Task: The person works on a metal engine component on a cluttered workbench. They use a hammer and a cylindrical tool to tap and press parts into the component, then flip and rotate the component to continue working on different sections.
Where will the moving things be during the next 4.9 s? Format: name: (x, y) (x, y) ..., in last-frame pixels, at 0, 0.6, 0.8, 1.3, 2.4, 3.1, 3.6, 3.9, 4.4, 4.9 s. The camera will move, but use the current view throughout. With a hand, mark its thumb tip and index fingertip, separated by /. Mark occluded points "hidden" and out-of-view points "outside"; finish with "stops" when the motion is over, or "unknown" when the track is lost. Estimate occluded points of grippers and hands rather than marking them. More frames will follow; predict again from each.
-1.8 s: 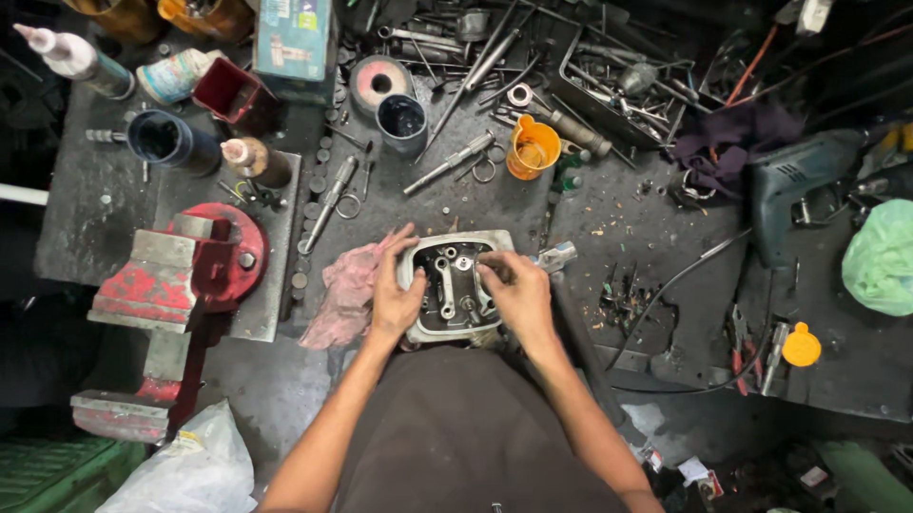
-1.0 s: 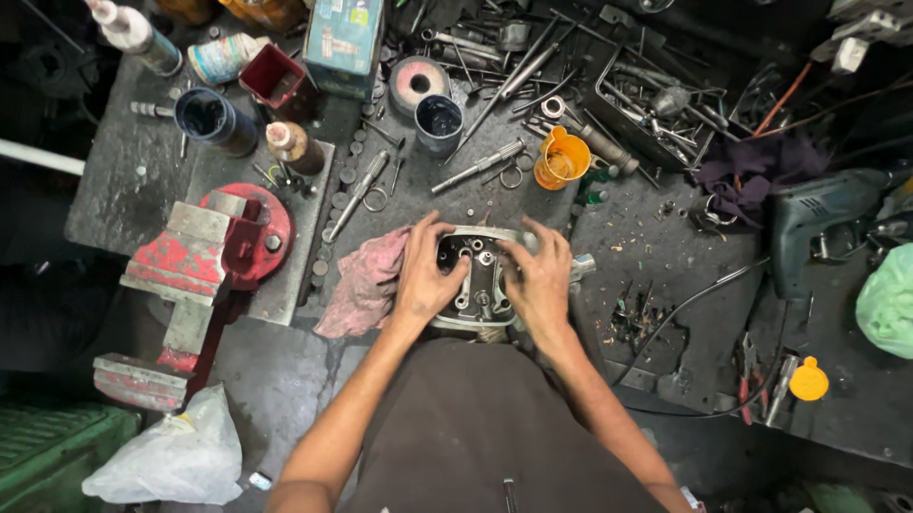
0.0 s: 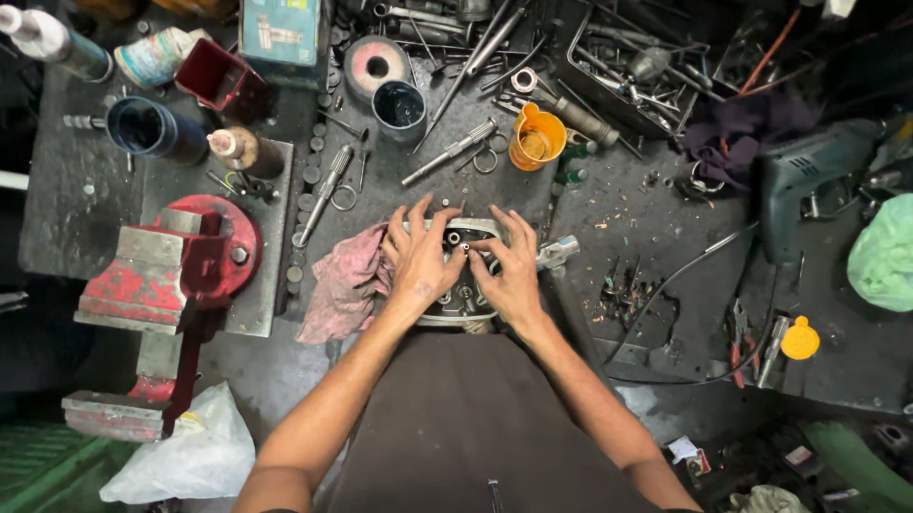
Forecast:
left hand: (462, 254)/(455, 212) (461, 256)/(455, 210) (459, 258)/(451, 213) (459, 261)/(450, 216) (461, 266)/(452, 224) (462, 267)/(452, 226) (460, 271)/(452, 228) stops
right hand: (472, 255)/(472, 242) (470, 258)/(471, 245) (470, 258)/(470, 245) (469, 261)/(471, 247) (471, 265)/(474, 253) (472, 262)/(491, 222) (470, 267)/(484, 229) stops

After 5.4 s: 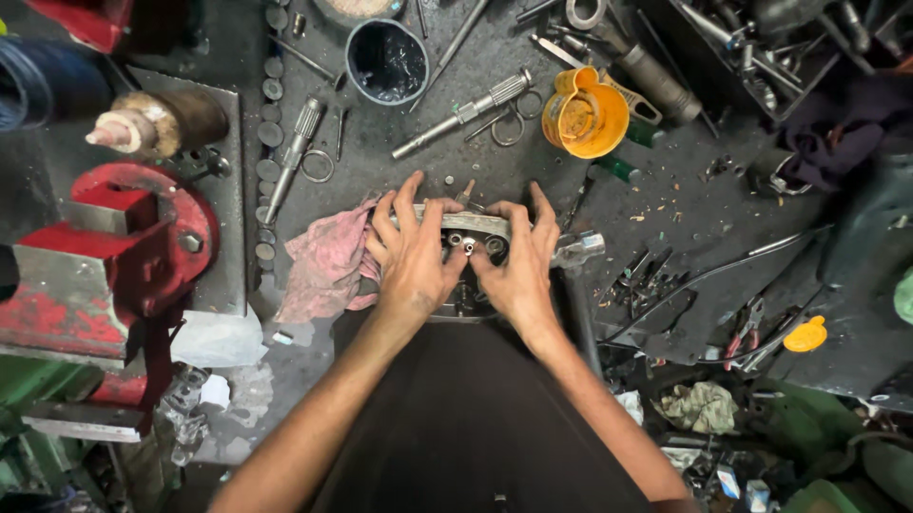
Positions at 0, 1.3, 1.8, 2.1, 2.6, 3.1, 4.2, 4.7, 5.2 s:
metal engine cylinder head: (465, 264) (453, 280) stops
hammer with long dark handle: (581, 316) (581, 316) (581, 316) (581, 316) (581, 316) (581, 316) (622, 366) outside (594, 386)
knurled steel cylindrical driver tool: (462, 114) (462, 114) (462, 114) (462, 114) (425, 127) (469, 212) (489, 197) stops
pink rag: (327, 264) (322, 338) (273, 441) stops
left hand: (459, 255)/(456, 207) (363, 287)/(365, 246) (395, 211)/(409, 185) (477, 102)/(493, 81) (445, 137)/(460, 101) (478, 196)/(497, 181) (530, 220)/(495, 220) (523, 211)/(485, 220) (515, 219)/(492, 226)
right hand: (479, 250)/(496, 207) (545, 231)/(560, 207) (543, 244)/(543, 228) (556, 269)/(564, 248) (600, 266)/(608, 250) (590, 264)/(618, 239) (610, 303)/(597, 274) outside/(826, 430) (554, 274)/(521, 263)

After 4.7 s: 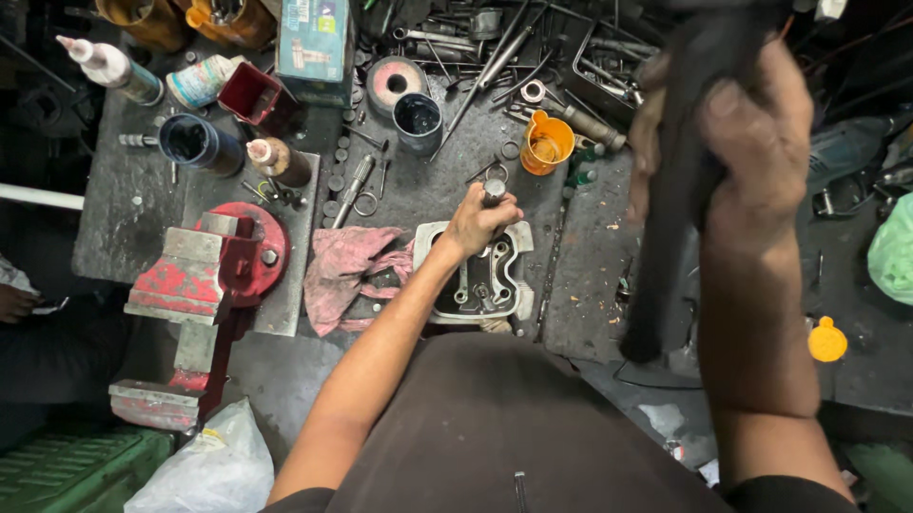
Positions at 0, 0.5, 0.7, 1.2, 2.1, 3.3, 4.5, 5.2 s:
hammer with long dark handle: (688, 150) (591, 280) (608, 269) (600, 278) (608, 284) (591, 290) (600, 295) (600, 295)
knurled steel cylindrical driver tool: (491, 200) (488, 202) (490, 205) (488, 203) (490, 207) (462, 155) (446, 169) (446, 169)
left hand: (518, 207)/(492, 223) (514, 214)/(498, 227) (517, 217)/(493, 229) (511, 213)/(492, 227) (518, 217)/(498, 227) (452, 197)/(461, 184) (350, 206)/(328, 185) (440, 232)/(423, 218)
right hand: (704, 109)/(654, 97) (538, 187)/(518, 204) (551, 181)/(533, 182) (531, 184)/(526, 176) (531, 193)/(526, 182) (565, 242)/(573, 229) (507, 247)/(505, 240) (525, 210)/(538, 190)

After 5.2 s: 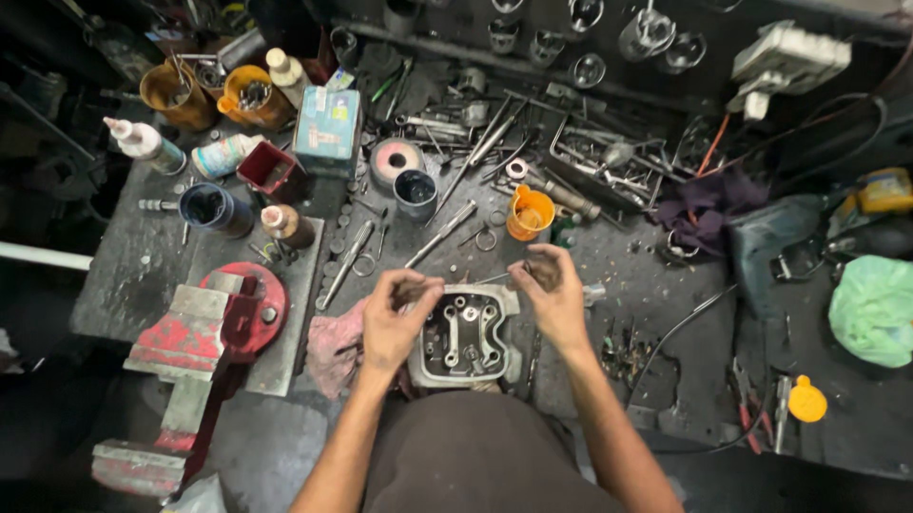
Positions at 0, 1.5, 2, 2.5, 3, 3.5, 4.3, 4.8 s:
metal engine cylinder head: (465, 338) (464, 336) (469, 333) (463, 341) (457, 358) (455, 360) (447, 373) (444, 384)
thin-stemmed engine valve: (495, 278) hidden (570, 322) (567, 335) (479, 352) (472, 360) (460, 370) (457, 384)
left hand: (435, 293)/(420, 279) (460, 296)/(450, 276) (479, 297)/(443, 269) (455, 403)/(457, 405) (447, 417)/(435, 418) (462, 389)/(468, 390) (452, 411)/(433, 385) (449, 427)/(430, 400)
right hand: (514, 274)/(525, 255) (528, 242)/(540, 226) (588, 309)/(601, 295) (590, 318)/(603, 312) (484, 341)/(496, 334) (469, 367)/(476, 360) (484, 388)/(477, 371) (457, 410)/(455, 398)

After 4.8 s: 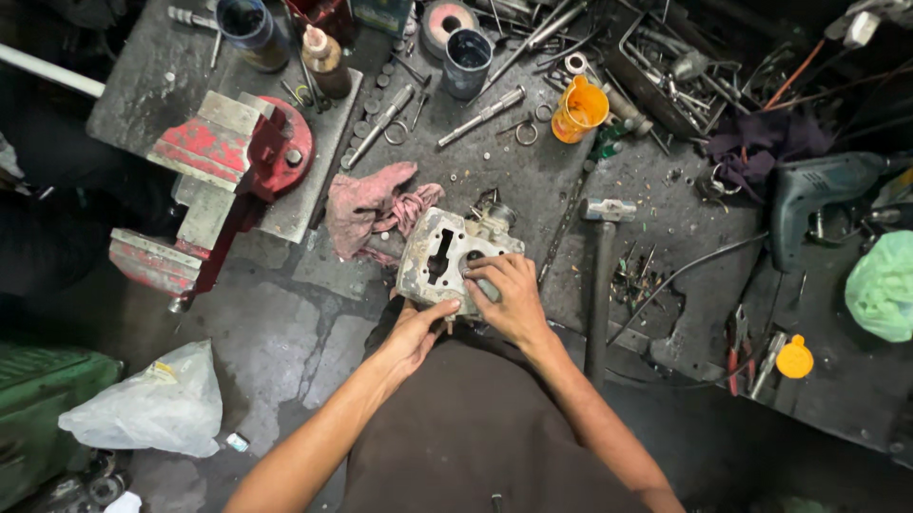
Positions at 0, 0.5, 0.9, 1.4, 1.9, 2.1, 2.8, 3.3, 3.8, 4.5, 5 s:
thin-stemmed engine valve: (474, 261) (474, 263) (474, 263) (468, 267) (759, 223) (494, 269) (474, 263) stops
right hand: (468, 285)/(469, 273) (471, 286)/(477, 264) (471, 286)/(477, 267) (464, 281)/(462, 259) (701, 205)/(732, 203) (510, 248)/(527, 243) (473, 271)/(485, 262) (473, 290)/(474, 270) (469, 287)/(470, 276) (473, 286)/(478, 267) (475, 287)/(480, 270)

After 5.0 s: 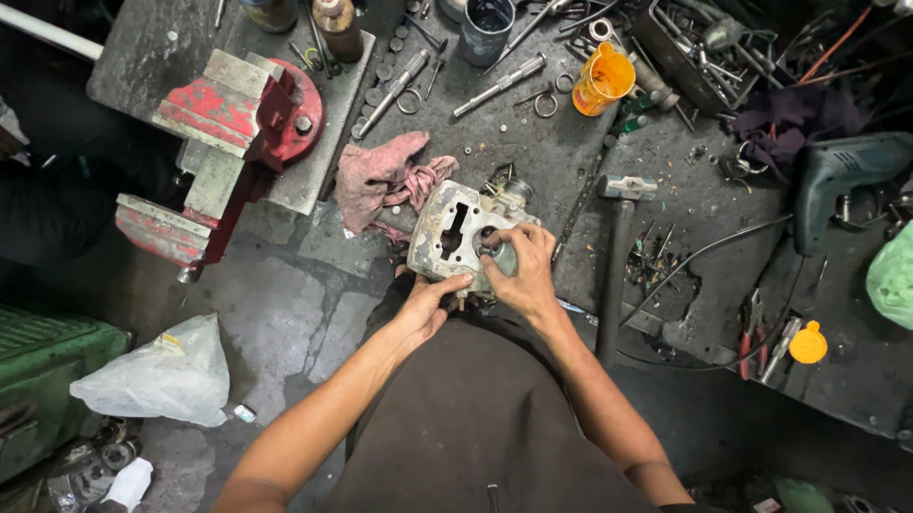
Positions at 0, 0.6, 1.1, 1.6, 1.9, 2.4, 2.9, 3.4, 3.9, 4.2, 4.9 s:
thin-stemmed engine valve: (488, 237) (487, 235) (499, 234) (509, 233) (508, 226) (505, 225) (487, 231) stops
left hand: (467, 279)/(451, 253) (469, 277)/(458, 250) (468, 274)/(459, 251) (474, 264)/(474, 258) (473, 264)/(473, 255) (473, 267)/(473, 256) (470, 271)/(469, 253) (469, 268)/(460, 250) (469, 265)/(467, 253) (470, 265)/(464, 248) (469, 265)/(453, 244)

